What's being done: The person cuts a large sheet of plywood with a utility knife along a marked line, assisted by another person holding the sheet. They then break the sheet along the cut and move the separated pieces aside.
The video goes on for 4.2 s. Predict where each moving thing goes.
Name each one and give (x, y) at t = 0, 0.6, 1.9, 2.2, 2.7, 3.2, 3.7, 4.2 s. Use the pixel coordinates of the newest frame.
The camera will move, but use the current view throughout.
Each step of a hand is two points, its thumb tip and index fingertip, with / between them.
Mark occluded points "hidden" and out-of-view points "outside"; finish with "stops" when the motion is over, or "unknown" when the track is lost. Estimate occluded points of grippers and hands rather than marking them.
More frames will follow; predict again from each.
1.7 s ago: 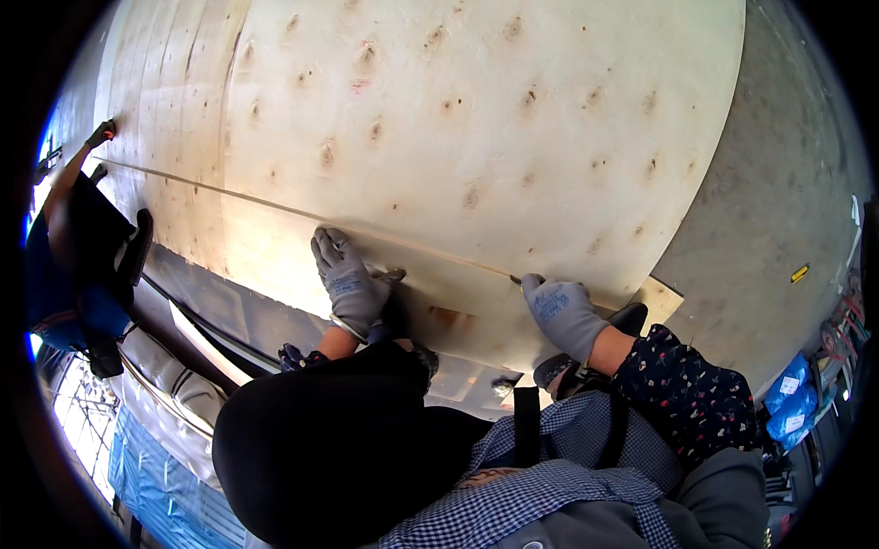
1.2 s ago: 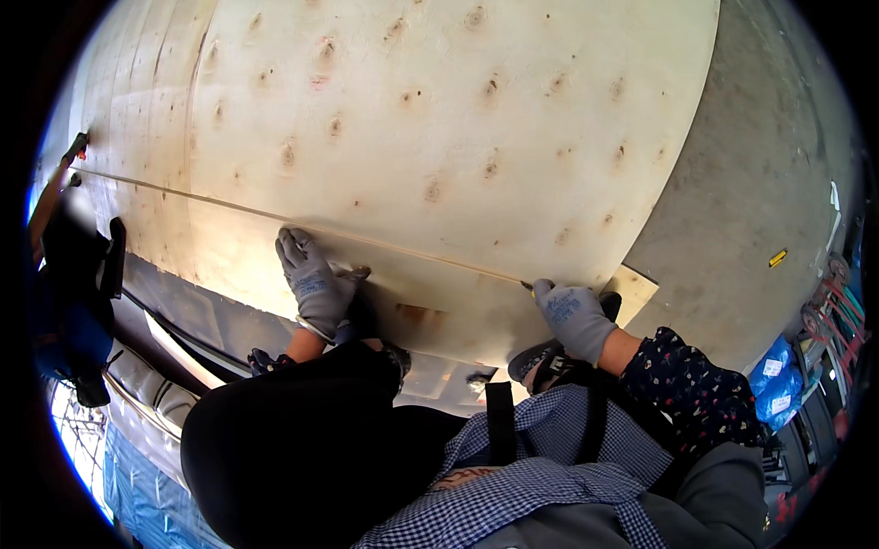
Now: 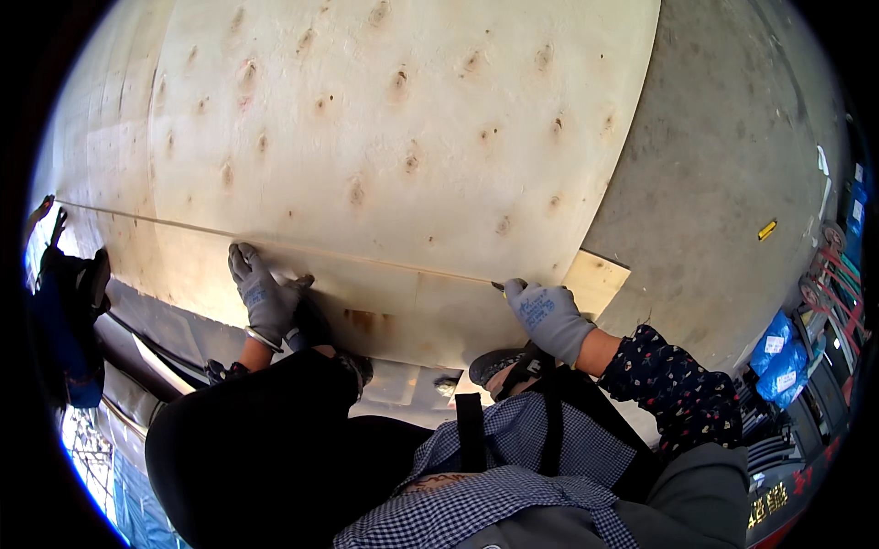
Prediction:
yellow utility knife: (501, 287) (589, 303) (136, 202) (132, 203) (150, 209) (193, 214) (231, 227) (233, 226)
left hand: (302, 278)/(244, 244) (306, 274)/(246, 240) (174, 231)/(158, 233) (174, 229)/(159, 232) (175, 230)/(157, 231) (171, 226)/(153, 230) (169, 226)/(152, 231) (250, 248)/(203, 234)
right hand: (528, 303)/(527, 289) (602, 322)/(601, 308) (140, 208)/(146, 195) (137, 211)/(141, 197) (155, 217)/(158, 203) (204, 223)/(205, 211) (248, 237)/(246, 225) (254, 242)/(250, 223)

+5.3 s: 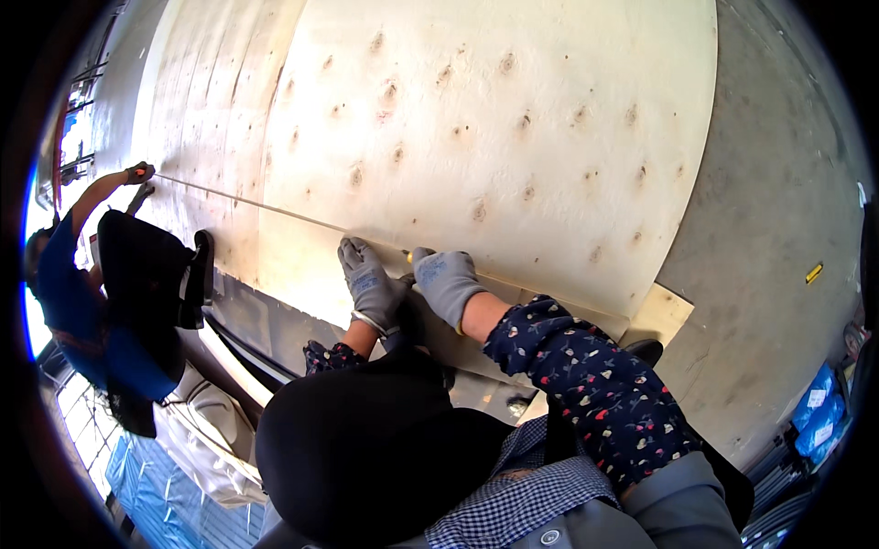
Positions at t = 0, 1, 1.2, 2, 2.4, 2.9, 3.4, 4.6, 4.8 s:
yellow utility knife: (409, 257) (550, 303) (577, 312) (681, 348) (602, 317) (599, 318) (621, 325) (608, 324) (610, 326)
right hand: (432, 272)/(433, 260) (574, 316)/(574, 308) (599, 327)/(600, 318) (680, 353)/(682, 343) (621, 333)/(623, 322) (619, 334)/(621, 321) (639, 351)/(640, 327) (621, 340)/(626, 326) (624, 339)/(628, 328)

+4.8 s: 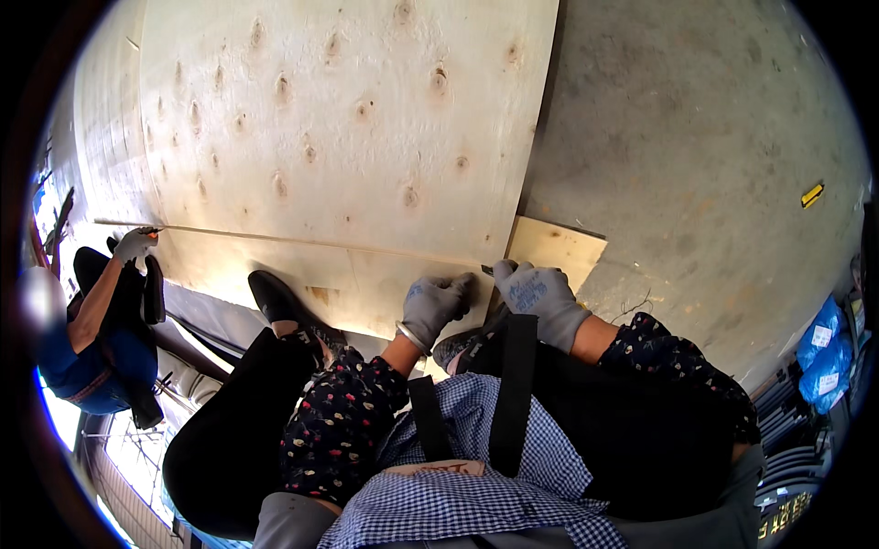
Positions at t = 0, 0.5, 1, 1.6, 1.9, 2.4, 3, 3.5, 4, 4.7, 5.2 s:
yellow utility knife: (492, 272) (531, 280) (554, 289) (601, 368) (601, 510) hidden hidden hidden hidden hidden hidden
left hand: (469, 274)/(465, 302) (470, 275)/(467, 304) (486, 275)/(473, 292) (420, 278)/(414, 274) (230, 394)/(233, 396) outside/(280, 545) outside outside outside unknown
right hand: (515, 286)/(518, 272) (542, 297)/(548, 282) (549, 301)/(565, 290) (575, 353)/(583, 335) (562, 506)/(587, 478) unknown

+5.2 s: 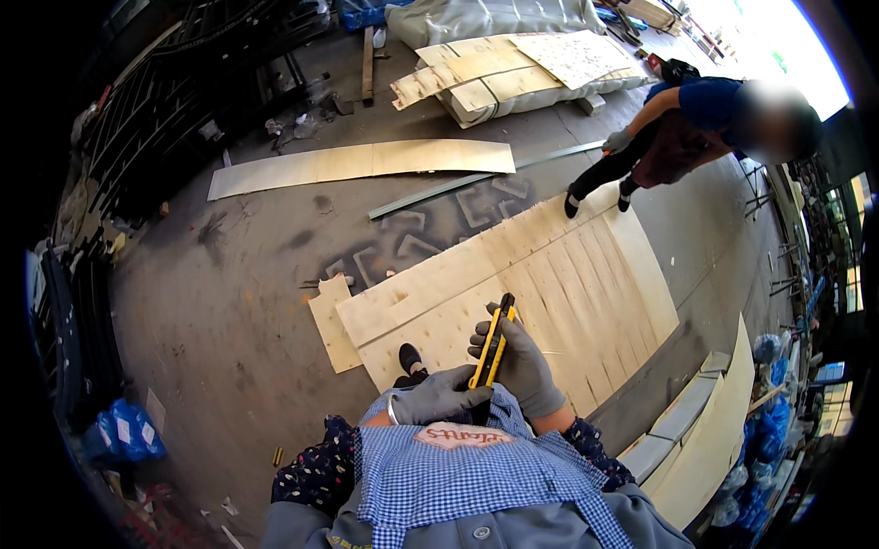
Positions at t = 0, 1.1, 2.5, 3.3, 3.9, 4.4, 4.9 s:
long plywood strip with a brown stain: (467, 268) (467, 268) (467, 268) (422, 222) (404, 217) stops
left hand: (490, 389)/(484, 375) (463, 349)/(463, 339) (432, 344)/(429, 345) (450, 329)/(445, 328) (449, 336)/(446, 334) (451, 334)/(449, 334) (453, 329)/(451, 330)
right hand: (509, 322)/(490, 311) (518, 365)/(498, 342) (446, 320)/(443, 307) (415, 253)/(408, 240) (431, 333)/(431, 328) (477, 313)/(471, 307) (457, 308)/(450, 301)

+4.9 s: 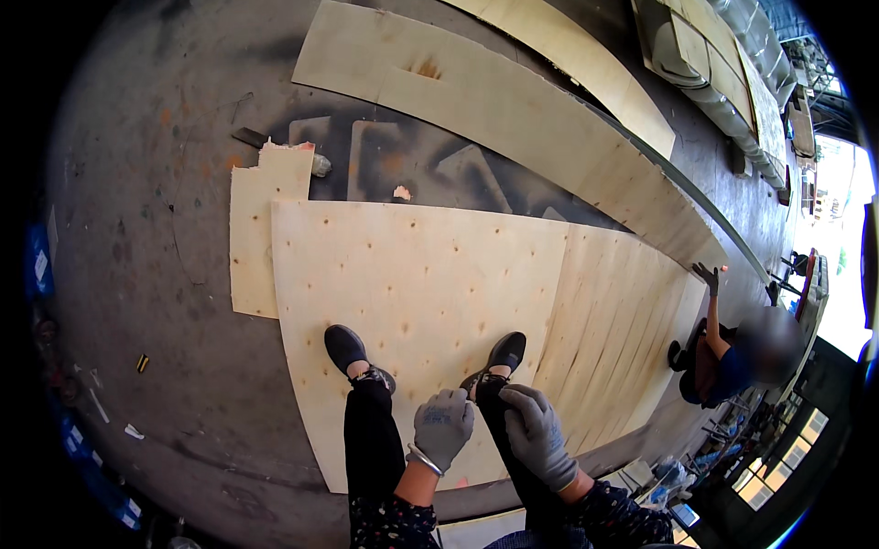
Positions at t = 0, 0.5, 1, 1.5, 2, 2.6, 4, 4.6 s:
long metal straightedge: (680, 178) (680, 178) (680, 178) (512, 300) (479, 320) (462, 301) (445, 302) (455, 307)
left hand: (468, 405)/(463, 402) (466, 407)/(461, 401) (466, 407)/(459, 407) (470, 422)/(466, 414) (477, 435)/(473, 429) (473, 431)/(467, 419) (475, 424)/(470, 412) (440, 407)/(434, 402)
right hand: (513, 411)/(510, 391) (527, 382)/(533, 355) (570, 250)/(598, 200) (482, 319)/(489, 272) (453, 335)/(446, 314) (432, 310)/(424, 297) (421, 308)/(418, 297) (414, 306)/(415, 299)

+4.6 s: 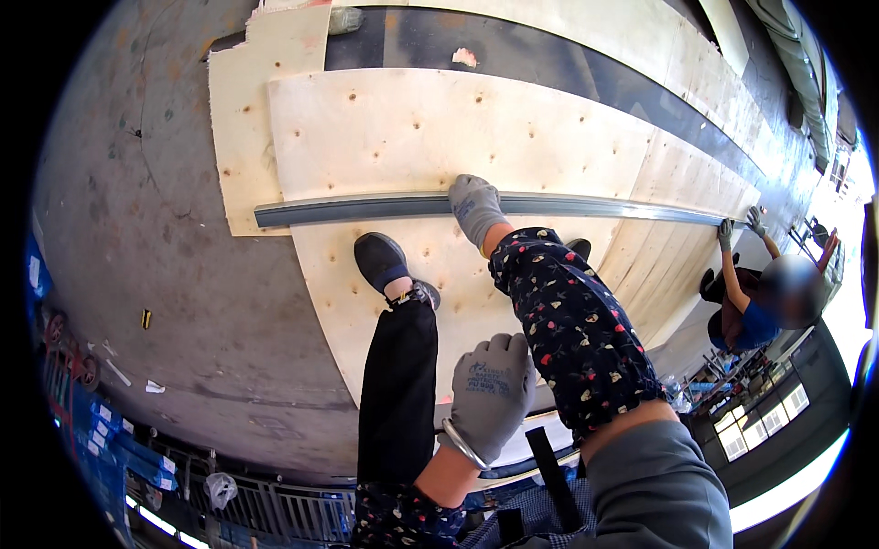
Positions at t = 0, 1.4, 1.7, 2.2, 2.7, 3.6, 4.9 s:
long metal straightedge: (515, 205) (480, 191) stops
large plywood sheet: (474, 261) (443, 174) (434, 176) (443, 173) (432, 173) (414, 175) (507, 173)
left hand: (528, 360)/(521, 353) (339, 107)/(344, 70) (346, 100)/(339, 78) (340, 115)/(334, 94) (339, 102)/(342, 78) (319, 178)/(302, 159) (468, 139)/(463, 128)
right hand: (466, 202)/(467, 194) (440, 96)/(446, 66) (424, 103)/(422, 73) (417, 108)/(417, 94) (417, 103)/(409, 82) (362, 124)/(364, 122) (524, 131)/(516, 125)

